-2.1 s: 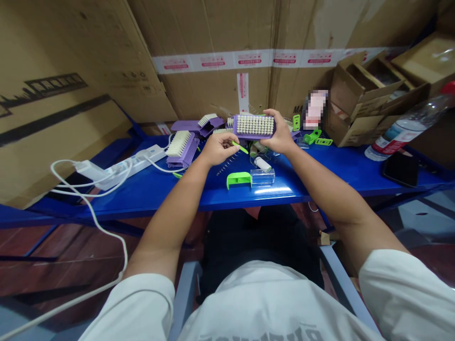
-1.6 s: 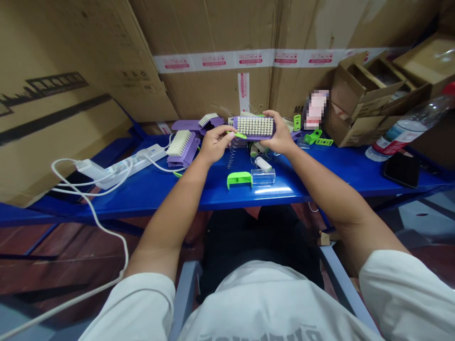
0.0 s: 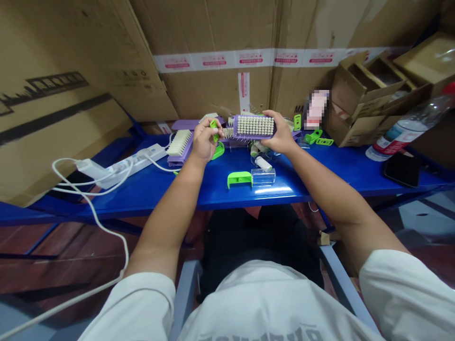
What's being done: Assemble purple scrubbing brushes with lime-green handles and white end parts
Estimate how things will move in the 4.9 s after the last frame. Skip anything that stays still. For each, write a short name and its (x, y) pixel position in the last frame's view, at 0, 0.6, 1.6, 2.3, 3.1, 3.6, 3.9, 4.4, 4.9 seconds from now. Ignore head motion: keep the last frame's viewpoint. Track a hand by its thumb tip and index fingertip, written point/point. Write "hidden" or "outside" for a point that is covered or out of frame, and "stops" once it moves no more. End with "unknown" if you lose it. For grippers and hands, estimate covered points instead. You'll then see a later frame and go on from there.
small lime-green slotted end plate: (214, 130) (198, 128) hidden hidden hidden hidden hidden hidden hidden
metal coil spring: (228, 137) (211, 126) (211, 122) (213, 122) (215, 124) (219, 127) (220, 129) stops
left hand: (219, 125)/(215, 128) (196, 111)/(195, 124) (179, 100)/(197, 125) (178, 109)/(200, 124) (183, 104)/(201, 124) (189, 103)/(204, 124) (192, 102)/(205, 123) (193, 102)/(206, 124) (197, 103)/(207, 125)

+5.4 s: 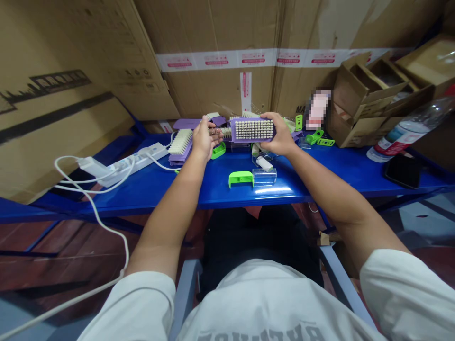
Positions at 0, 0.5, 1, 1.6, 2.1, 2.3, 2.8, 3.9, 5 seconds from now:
left hand: (204, 104)/(211, 123) (207, 106)/(213, 124) (209, 107)/(214, 125) (209, 108)/(215, 126) (213, 114)/(217, 128) (216, 120)/(218, 128) (215, 128)/(218, 128) stops

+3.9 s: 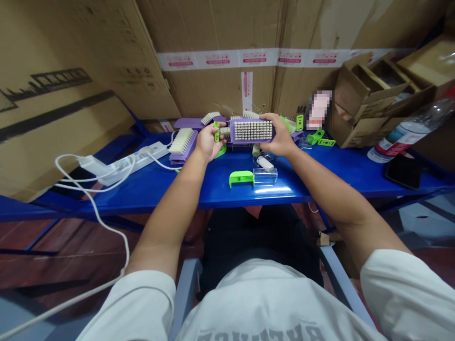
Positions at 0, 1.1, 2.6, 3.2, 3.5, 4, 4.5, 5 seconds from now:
small lime-green slotted end plate: (217, 132) (217, 132) (224, 132) (225, 132) stops
left hand: (217, 125)/(220, 125) (218, 127)/(220, 126) (224, 123)/(225, 125) (226, 129)/(226, 125) (226, 129)/(227, 124) (228, 130)/(231, 124) stops

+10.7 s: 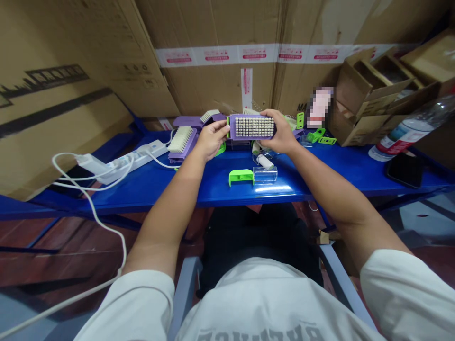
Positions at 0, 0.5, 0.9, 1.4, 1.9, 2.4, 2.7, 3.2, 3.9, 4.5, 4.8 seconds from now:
left hand: (234, 125)/(232, 122) (234, 126)/(232, 123) (231, 130)/(230, 124) (229, 139)/(228, 125) (228, 141)/(230, 129) (229, 140)/(230, 133) (230, 140)/(231, 130) (231, 139)/(232, 129) (229, 141)/(230, 135) stops

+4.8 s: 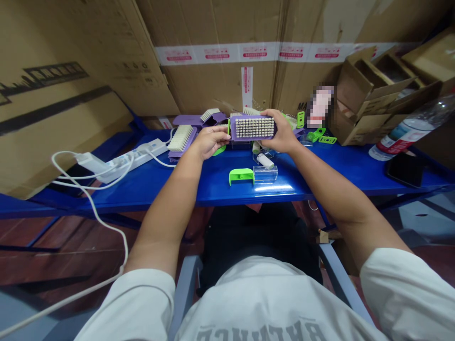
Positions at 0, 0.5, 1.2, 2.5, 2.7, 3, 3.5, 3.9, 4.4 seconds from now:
left hand: (230, 139)/(231, 132) (233, 139)/(232, 130) (237, 139)/(232, 132) (234, 136)/(231, 128) (234, 136)/(231, 129) (235, 135)/(232, 130) (236, 137)/(234, 132) (237, 135)/(235, 135) (236, 129)/(236, 133)

